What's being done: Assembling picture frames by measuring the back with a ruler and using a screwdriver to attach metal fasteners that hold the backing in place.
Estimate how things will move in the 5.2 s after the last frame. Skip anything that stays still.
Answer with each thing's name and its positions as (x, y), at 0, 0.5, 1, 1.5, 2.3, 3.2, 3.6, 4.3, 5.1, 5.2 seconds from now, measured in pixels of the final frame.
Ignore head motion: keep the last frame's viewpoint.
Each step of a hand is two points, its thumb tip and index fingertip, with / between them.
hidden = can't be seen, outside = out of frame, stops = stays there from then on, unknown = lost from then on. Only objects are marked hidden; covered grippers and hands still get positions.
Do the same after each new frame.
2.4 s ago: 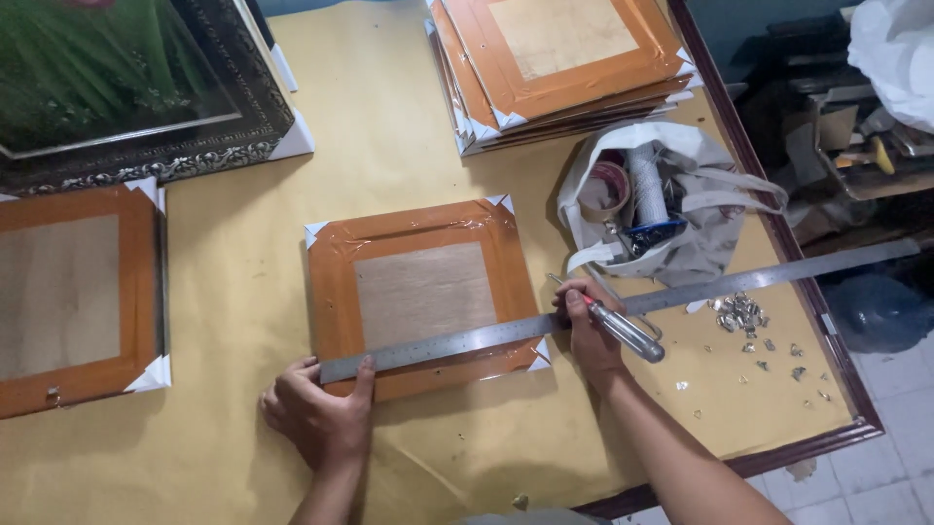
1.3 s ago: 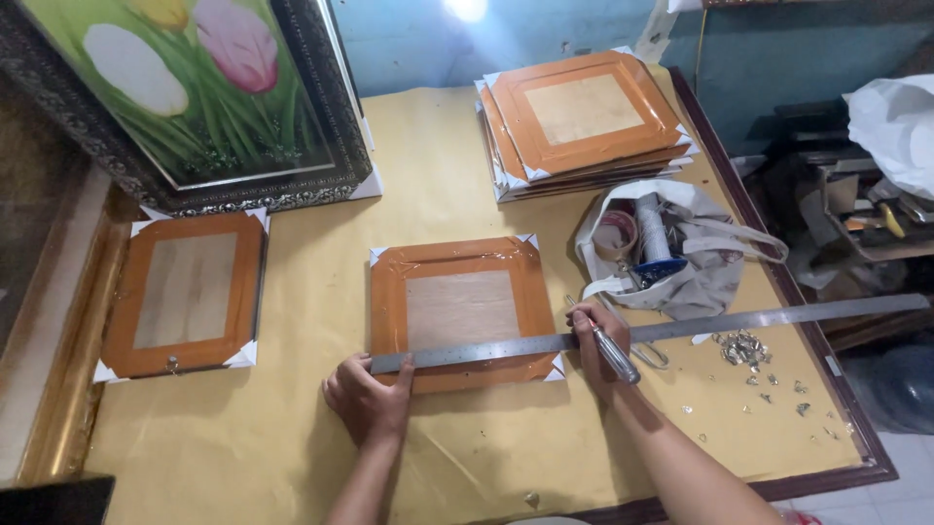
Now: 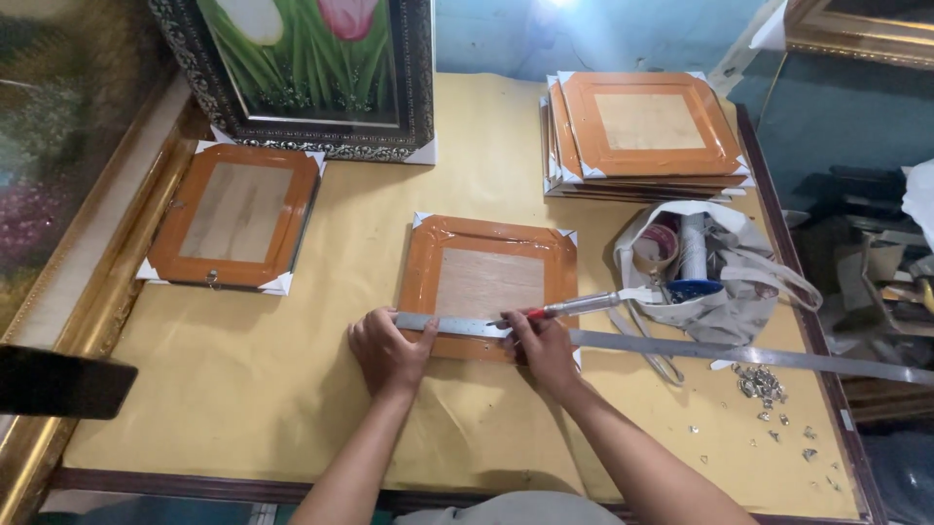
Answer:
screwdriver with red and clear handle: (552, 311) (547, 346) (551, 340) (545, 349) (595, 344) (606, 351) (609, 352) (541, 356) (543, 345) (541, 347)
right hand: (512, 312)/(505, 321) (496, 331)/(503, 332) (502, 329)/(509, 329) (500, 341)/(508, 341) (576, 308)/(566, 317) (592, 315)/(589, 326) (597, 315)/(593, 322) (501, 336)/(497, 345) stops

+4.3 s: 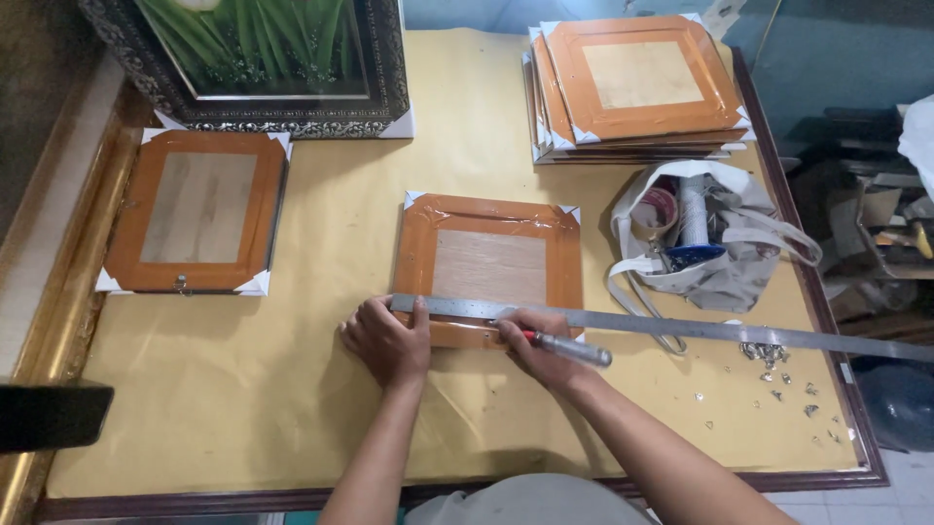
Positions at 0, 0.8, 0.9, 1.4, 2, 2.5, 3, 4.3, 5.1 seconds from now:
long steel ruler: (654, 325) (660, 324) (661, 324) (661, 324) (659, 323) (659, 323) (664, 323) (624, 413) (562, 420)
screwdriver with red and clear handle: (546, 341) (547, 330) (545, 332) (546, 332) (546, 332) (542, 338) (590, 328) (597, 417) (482, 445)
left hand: (418, 308)/(389, 303) (418, 307)/(390, 302) (419, 307)/(389, 302) (419, 307)/(389, 300) (419, 306)/(391, 303) (420, 307)/(389, 303) (418, 308)/(389, 302) (552, 432)/(520, 412) (371, 475)/(353, 462)
right hand: (503, 324)/(499, 334) (504, 319)/(501, 337) (502, 319)/(499, 337) (499, 317)/(497, 339) (504, 321)/(504, 342) (497, 324)/(493, 337) (568, 298)/(566, 306) (581, 393)/(612, 411) (475, 432)/(475, 445)

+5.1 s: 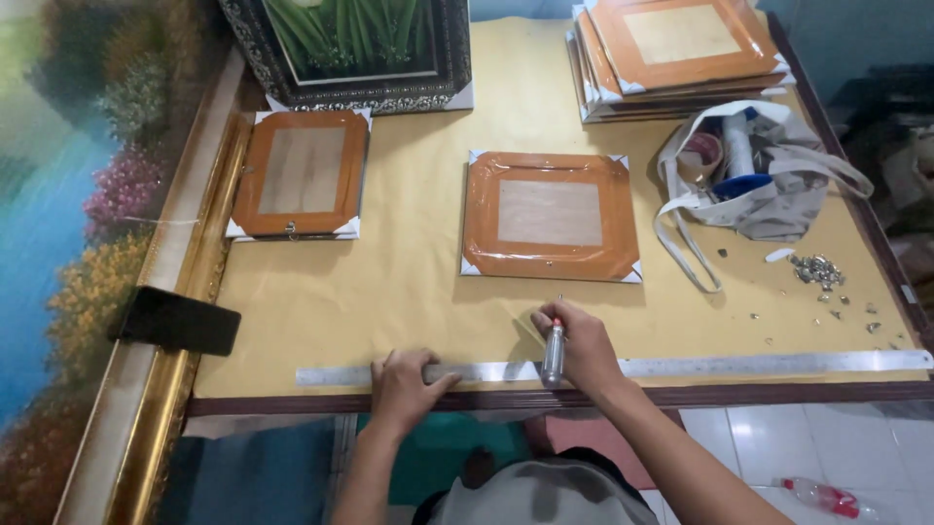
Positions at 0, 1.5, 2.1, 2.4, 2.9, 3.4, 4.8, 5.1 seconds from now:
long steel ruler: (619, 367) (556, 380) stops
screwdriver with red and clear handle: (556, 338) (695, 301) (903, 306) (911, 293) (850, 297) (832, 299) (577, 260) (575, 252)
small metal ring hanger with screw: hidden hidden hidden hidden hidden (757, 281) (547, 276) (551, 269)
left hand: (456, 377)/(439, 369) (670, 330)/(666, 333) (775, 293)/(774, 296) (791, 277)/(806, 265) (794, 257)/(800, 258) (757, 278)/(758, 270) (549, 284)/(538, 271) (552, 276)/(550, 264)
right hand: (549, 330)/(551, 337) (671, 297)/(661, 284) (882, 302)/(865, 299) (880, 286)/(877, 302) (837, 299)/(839, 306) (823, 304)/(820, 305) (560, 277)/(552, 271) (556, 270)/(551, 264)

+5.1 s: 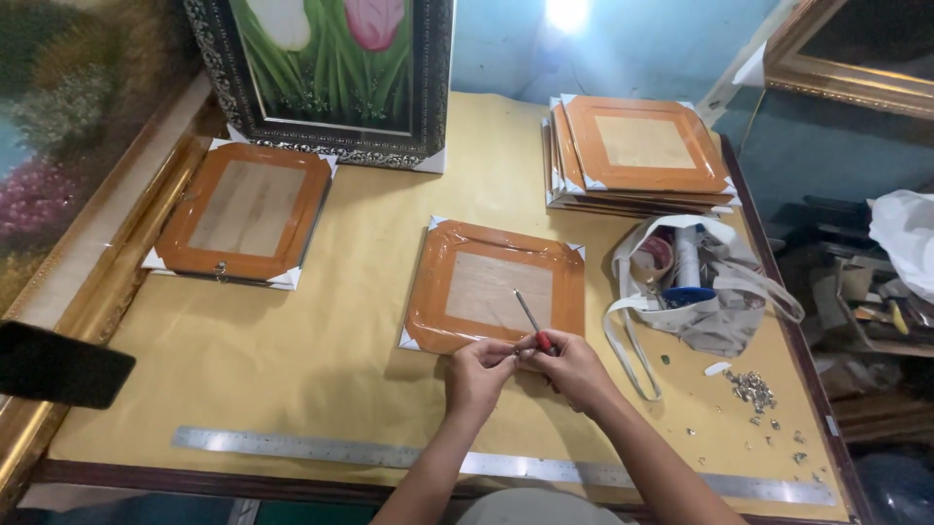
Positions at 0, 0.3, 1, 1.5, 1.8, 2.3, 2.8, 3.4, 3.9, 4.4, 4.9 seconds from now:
screwdriver with red and clear handle: (543, 341) (548, 338) (542, 312) (527, 324) (525, 327) (517, 328) stops
small metal ring hanger with screw: (517, 354) (519, 354) (489, 335) (492, 342) (491, 344) (489, 352) stops
left hand: (516, 361)/(515, 347) (519, 361)/(519, 346) (491, 338)/(490, 330) (488, 346)/(490, 335) (488, 347)/(491, 336) (483, 354)/(492, 339) (485, 346)/(494, 340) (481, 356)/(491, 342) (484, 350)/(491, 338) stops
right hand: (521, 358)/(517, 350) (521, 356)/(527, 342) (573, 312)/(548, 310) (545, 331)/(524, 326) (547, 324)/(520, 334) (534, 327)/(509, 341) (522, 332)/(512, 339) (544, 336)/(520, 305) (538, 318)/(524, 327) (545, 327)/(526, 339) (541, 322)/(520, 340)

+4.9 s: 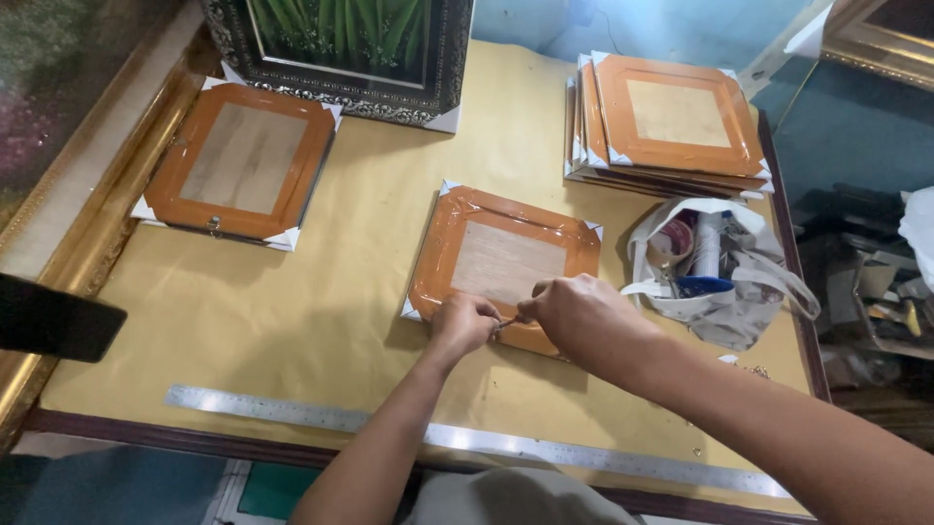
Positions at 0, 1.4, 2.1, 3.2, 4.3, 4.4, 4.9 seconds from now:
left hand: (494, 326)/(502, 319) (490, 327)/(498, 322) (497, 329)/(500, 320) (498, 341)/(502, 339) (497, 342)/(502, 342) stops
right hand: (560, 313)/(535, 329) (541, 336)/(561, 326) (524, 302)/(554, 309) (556, 339)/(536, 345) (546, 305)/(557, 308) (566, 297)/(574, 297) (561, 315)/(547, 321)

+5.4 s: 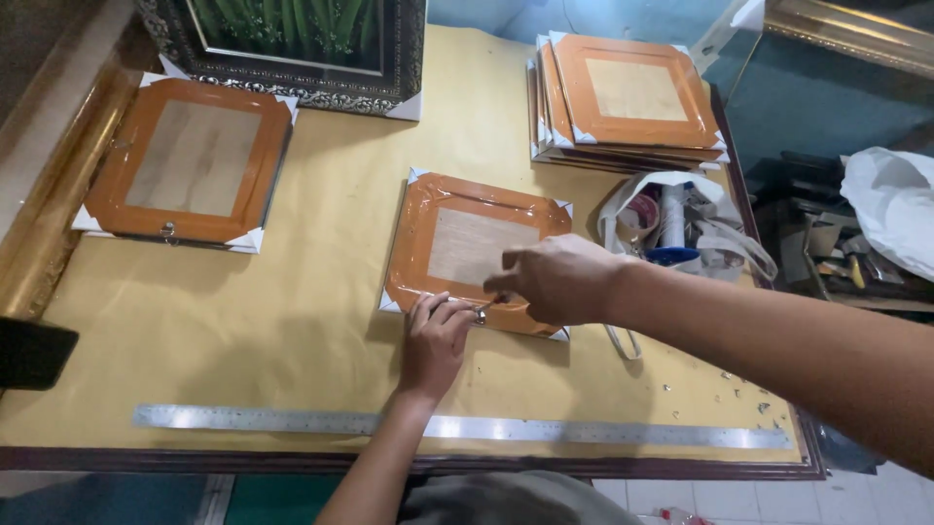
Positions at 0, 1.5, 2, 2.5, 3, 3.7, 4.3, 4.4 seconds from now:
right hand: (532, 310)/(500, 292) (528, 294)/(502, 307) (486, 287)/(515, 270) (480, 270)/(503, 282) (506, 294)/(519, 302) (514, 302)/(513, 305) (516, 288)/(503, 305) (523, 289)/(524, 305)

